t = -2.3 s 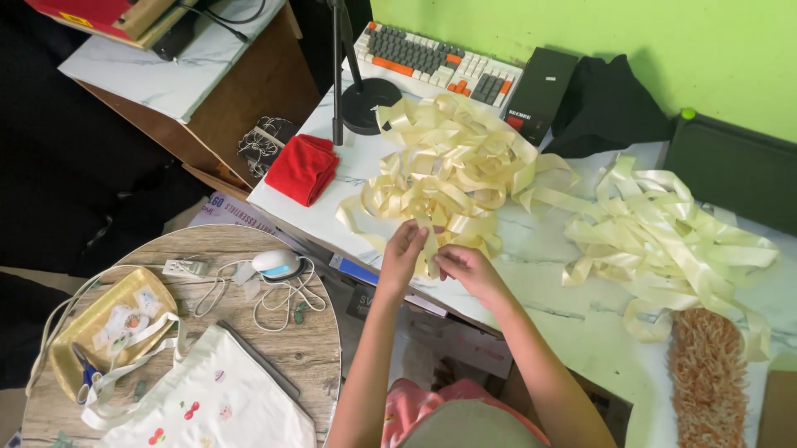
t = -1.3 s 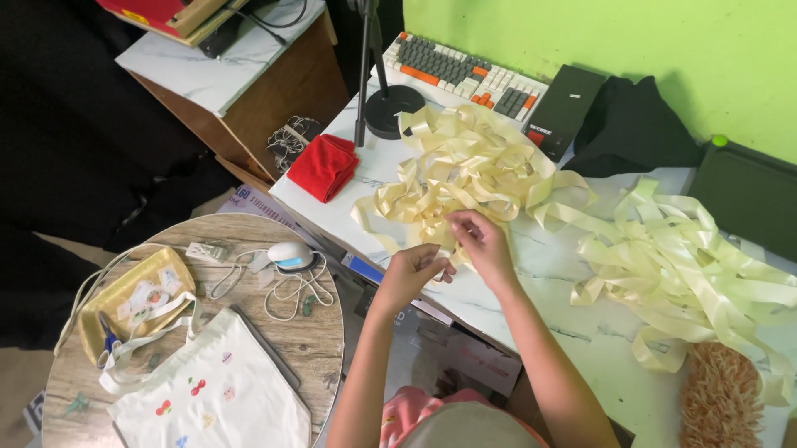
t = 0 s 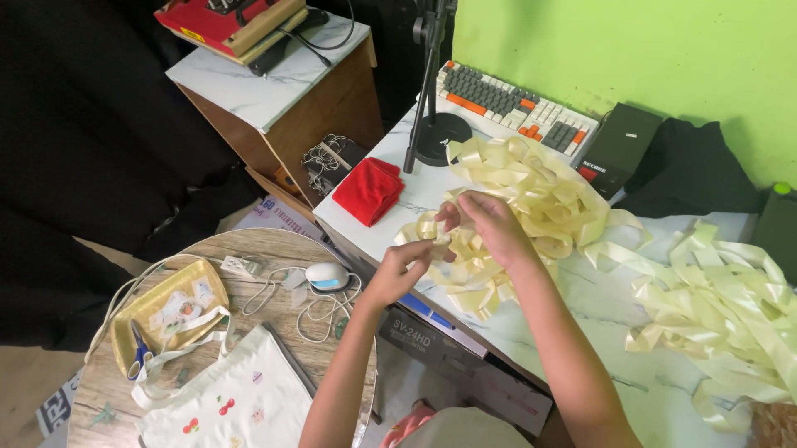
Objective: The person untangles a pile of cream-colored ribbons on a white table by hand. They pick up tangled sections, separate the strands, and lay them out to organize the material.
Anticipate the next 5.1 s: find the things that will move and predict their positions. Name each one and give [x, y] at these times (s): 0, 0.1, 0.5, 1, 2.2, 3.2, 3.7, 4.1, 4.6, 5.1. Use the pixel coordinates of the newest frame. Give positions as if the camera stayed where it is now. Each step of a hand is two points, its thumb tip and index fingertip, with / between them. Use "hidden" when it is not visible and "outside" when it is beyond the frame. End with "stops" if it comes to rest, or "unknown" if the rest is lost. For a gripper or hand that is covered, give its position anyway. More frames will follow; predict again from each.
tangled cream-yellow satin ribbon: [523, 209] [522, 209] [513, 210] [504, 214] stops
left hand: [426, 259]/[435, 245] [433, 251]/[440, 251] [422, 232]/[439, 236] [396, 203]/[416, 200] [413, 205]/[432, 207] [424, 210]/[440, 225] [411, 207]/[423, 229] [415, 212]/[425, 227] [399, 190]/[416, 199] [412, 229]/[432, 197]
right hand: [463, 196]/[450, 213] [457, 197]/[444, 212] [444, 235]/[422, 206] [429, 254]/[423, 246] [431, 241]/[434, 235] [438, 243]/[430, 197] [430, 233]/[422, 232] [442, 234]/[430, 237] [456, 240]/[448, 237] [467, 266]/[446, 261]

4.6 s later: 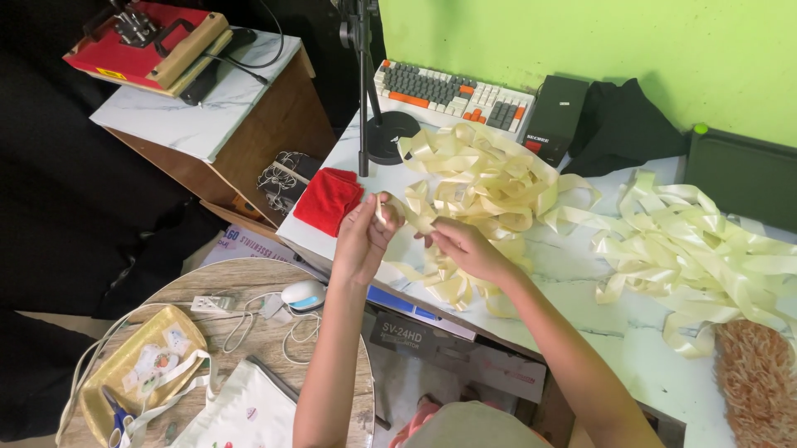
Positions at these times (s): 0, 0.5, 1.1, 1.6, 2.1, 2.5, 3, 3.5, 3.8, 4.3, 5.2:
left hand: [368, 196]/[387, 201] [389, 233]/[403, 196] [409, 221]/[413, 241] [301, 178]/[321, 212] [230, 193]/[236, 200] [370, 191]/[379, 202] [386, 173]/[407, 183] [378, 172]/[395, 162] [391, 181]/[404, 163] [385, 183]/[400, 176] [390, 207]/[395, 170]
right hand: [435, 234]/[426, 233] [452, 258]/[430, 258] [419, 244]/[407, 207] [447, 243]/[426, 239] [526, 194]/[518, 188] [444, 219]/[439, 169] [433, 221]/[423, 223] [440, 223]/[434, 229] [446, 226]/[438, 229] [440, 226]/[430, 194] [444, 249]/[434, 254]

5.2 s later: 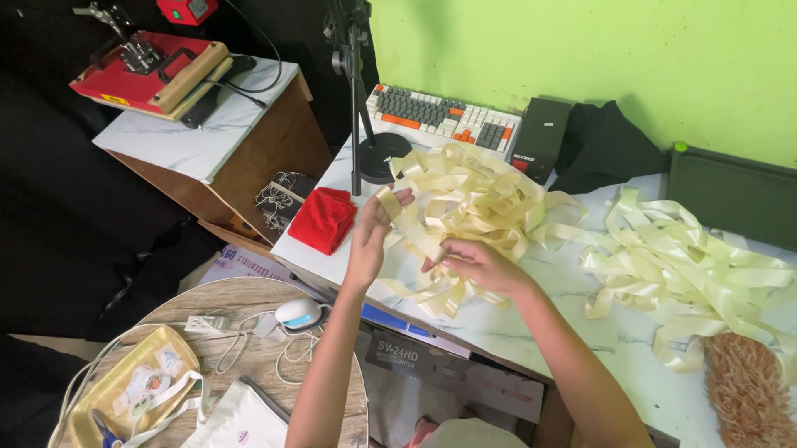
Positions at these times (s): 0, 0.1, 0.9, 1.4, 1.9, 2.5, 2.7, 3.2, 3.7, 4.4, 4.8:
left hand: [386, 221]/[391, 186] [398, 239]/[406, 200] [422, 234]/[432, 244] [401, 238]/[410, 254] [311, 224]/[321, 232] [308, 231]/[318, 240] [368, 231]/[384, 242] [383, 226]/[407, 225] [396, 249]/[410, 209] [414, 237]/[427, 254] [400, 226]/[420, 239]
right hand: [440, 261]/[430, 267] [448, 250]/[437, 254] [436, 248]/[420, 222] [446, 238]/[445, 228] [499, 230]/[485, 220] [501, 204]/[499, 193] [420, 253]/[409, 210] [419, 245]/[421, 247] [441, 268]/[423, 279] [438, 243]/[430, 207] [437, 254]/[438, 255]

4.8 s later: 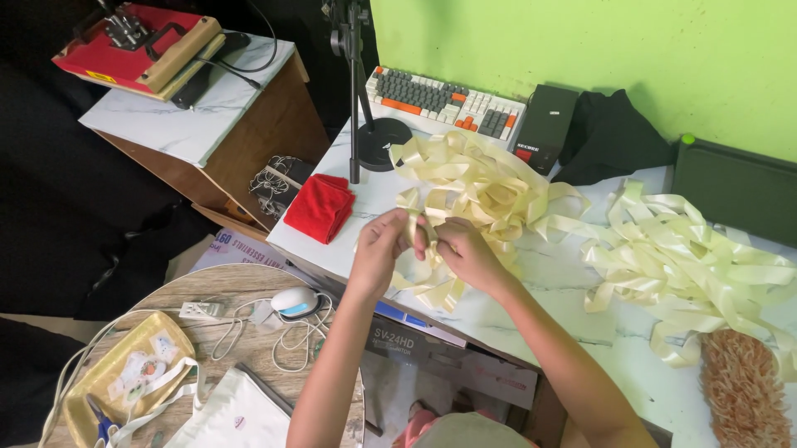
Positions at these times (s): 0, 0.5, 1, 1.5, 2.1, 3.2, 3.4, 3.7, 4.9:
left hand: [403, 214]/[422, 228] [345, 193]/[353, 167] [392, 229]/[386, 222] [303, 216]/[305, 238] [403, 222]/[420, 239] [403, 238]/[408, 209] [420, 240]/[420, 243] [383, 236]/[387, 254] [319, 212]/[333, 225]
right hand: [439, 243]/[440, 244] [453, 257]/[438, 266] [495, 219]/[475, 214] [529, 192]/[516, 186] [425, 243]/[403, 215] [465, 255]/[443, 262] [474, 213]/[456, 219] [498, 204]/[492, 210] [490, 215]/[495, 190]

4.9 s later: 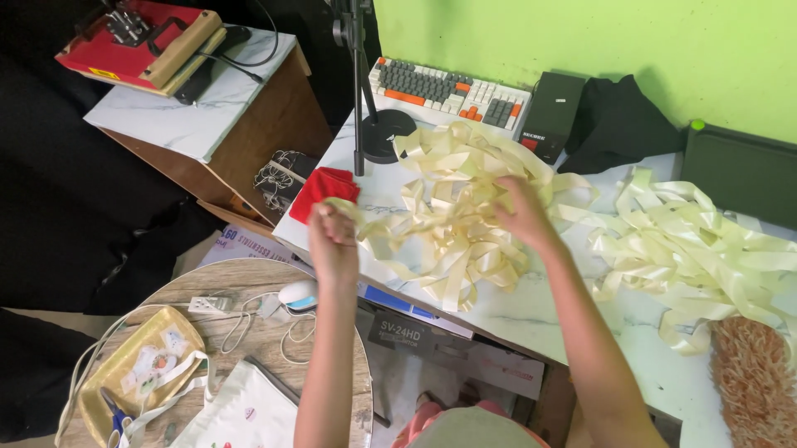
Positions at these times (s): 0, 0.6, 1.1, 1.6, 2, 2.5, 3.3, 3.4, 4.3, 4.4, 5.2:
left hand: [318, 205]/[332, 219] [398, 205]/[413, 224] [294, 190]/[313, 205] [245, 214]/[261, 217] [354, 196]/[374, 208] [405, 197]/[425, 214] [423, 232]/[414, 238] [416, 235]/[411, 238] [338, 189]/[351, 210] [330, 190]/[343, 209] [250, 191]/[261, 212]
right hand: [492, 207]/[497, 182] [450, 218]/[431, 207] [495, 221]/[481, 210] [554, 197]/[550, 223] [461, 224]/[459, 188] [433, 220]/[416, 208] [503, 213]/[479, 219] [494, 205]/[474, 218] [490, 212]/[488, 211] [493, 201]/[486, 210] [482, 234]/[471, 229]

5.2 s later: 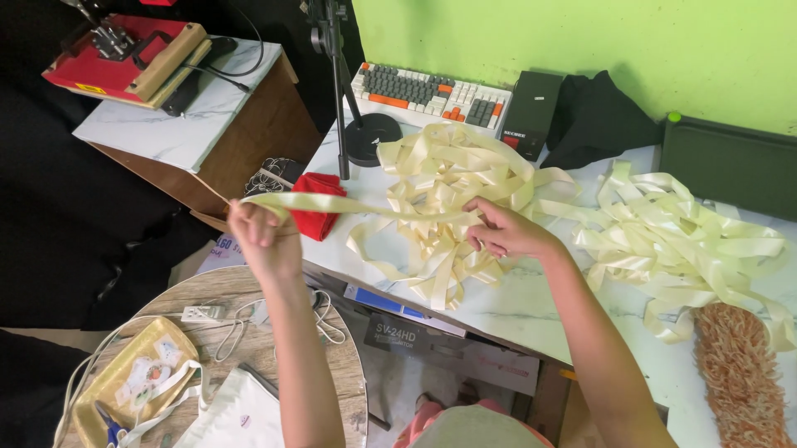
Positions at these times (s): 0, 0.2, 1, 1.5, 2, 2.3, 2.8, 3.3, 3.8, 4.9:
tangled cream-yellow satin ribbon: [448, 202] [450, 202] [458, 190] [456, 195] [478, 200] [517, 209] [516, 210] [514, 213] stops
left hand: [239, 201]/[249, 220] [195, 215]/[205, 231] [426, 201]/[428, 211] [390, 192]/[396, 203] [360, 180]/[376, 200] [344, 171]/[363, 192] [384, 187]/[396, 213] [306, 178]/[321, 200] [314, 185]/[339, 198] [358, 179]/[366, 200]
right hand: [470, 234]/[459, 229] [483, 233]/[481, 231] [451, 206]/[450, 207] [479, 274]/[471, 216] [533, 220]/[519, 209] [534, 156]/[552, 121] [449, 214]/[439, 219] [549, 188]/[539, 196] [529, 207]/[527, 212] [539, 217]/[536, 224]

